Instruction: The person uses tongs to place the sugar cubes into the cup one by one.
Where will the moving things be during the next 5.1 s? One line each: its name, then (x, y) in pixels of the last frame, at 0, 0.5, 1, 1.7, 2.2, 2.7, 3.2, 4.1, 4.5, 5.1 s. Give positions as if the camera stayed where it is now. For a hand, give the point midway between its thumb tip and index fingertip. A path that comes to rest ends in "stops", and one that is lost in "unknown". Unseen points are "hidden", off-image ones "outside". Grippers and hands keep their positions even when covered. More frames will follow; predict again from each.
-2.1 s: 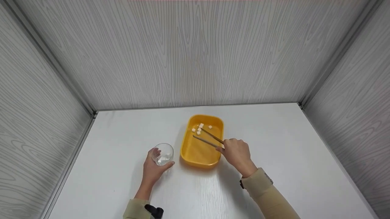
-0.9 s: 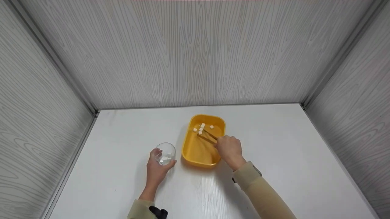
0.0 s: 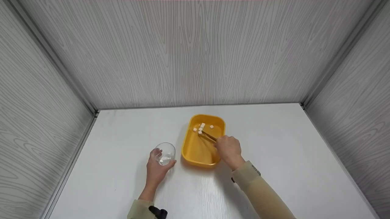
metal tongs: (210, 137) (210, 138) (211, 137) (212, 139) (205, 140) (190, 149) (187, 153) (209, 138) (210, 136) (211, 136)
white sugar cube: (200, 132) (200, 133) (200, 131) (199, 130) (188, 131) (173, 141) hidden hidden hidden hidden
right hand: (215, 143) (214, 143) (216, 142) (218, 144) (213, 148) (203, 157) (200, 160) (217, 146) (217, 142) (218, 141)

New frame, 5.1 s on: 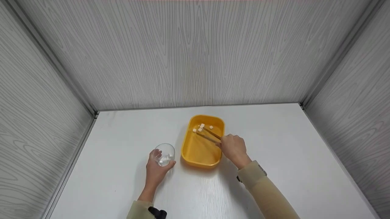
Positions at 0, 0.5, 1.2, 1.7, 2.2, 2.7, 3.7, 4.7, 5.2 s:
metal tongs: (210, 136) (211, 136) (211, 135) (210, 134) (210, 135) (212, 135) (206, 141) (191, 147) (207, 138)
white sugar cube: (200, 130) (200, 130) (200, 129) (200, 130) (199, 130) (200, 129) (189, 132) hidden hidden
right hand: (218, 141) (217, 142) (217, 140) (215, 139) (215, 139) (218, 139) (214, 147) (203, 154) (216, 146)

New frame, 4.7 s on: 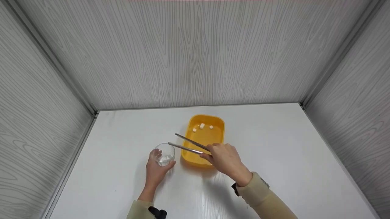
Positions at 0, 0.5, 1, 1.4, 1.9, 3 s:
metal tongs: (191, 147) (206, 137) (215, 134) stops
right hand: (203, 153) (216, 146) (223, 142) (223, 141) (222, 138) (219, 137)

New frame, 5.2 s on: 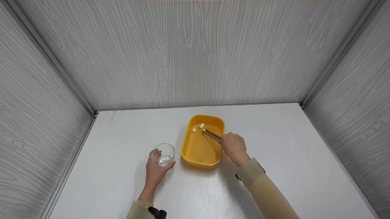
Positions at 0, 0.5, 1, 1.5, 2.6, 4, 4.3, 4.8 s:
metal tongs: (213, 135) (210, 139) (203, 142) (191, 151) (194, 146) (208, 135) stops
white sugar cube: (204, 130) (197, 132) (187, 133) (173, 143) hidden hidden hidden hidden
right hand: (219, 140) (218, 144) (211, 147) (202, 157) (207, 154) (215, 141) (214, 139) (212, 139)

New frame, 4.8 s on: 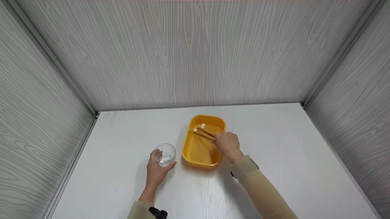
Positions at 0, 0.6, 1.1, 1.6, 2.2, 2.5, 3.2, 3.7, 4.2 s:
metal tongs: (207, 134) (207, 134) (207, 134) (208, 134) (208, 135) (207, 137) (193, 148) (188, 153) (196, 146)
white sugar cube: (195, 130) (196, 130) (197, 130) (197, 130) (196, 128) (192, 128) (175, 140) hidden hidden
right hand: (212, 139) (213, 138) (213, 138) (214, 138) (215, 139) (214, 142) (204, 155) (201, 161) (207, 154)

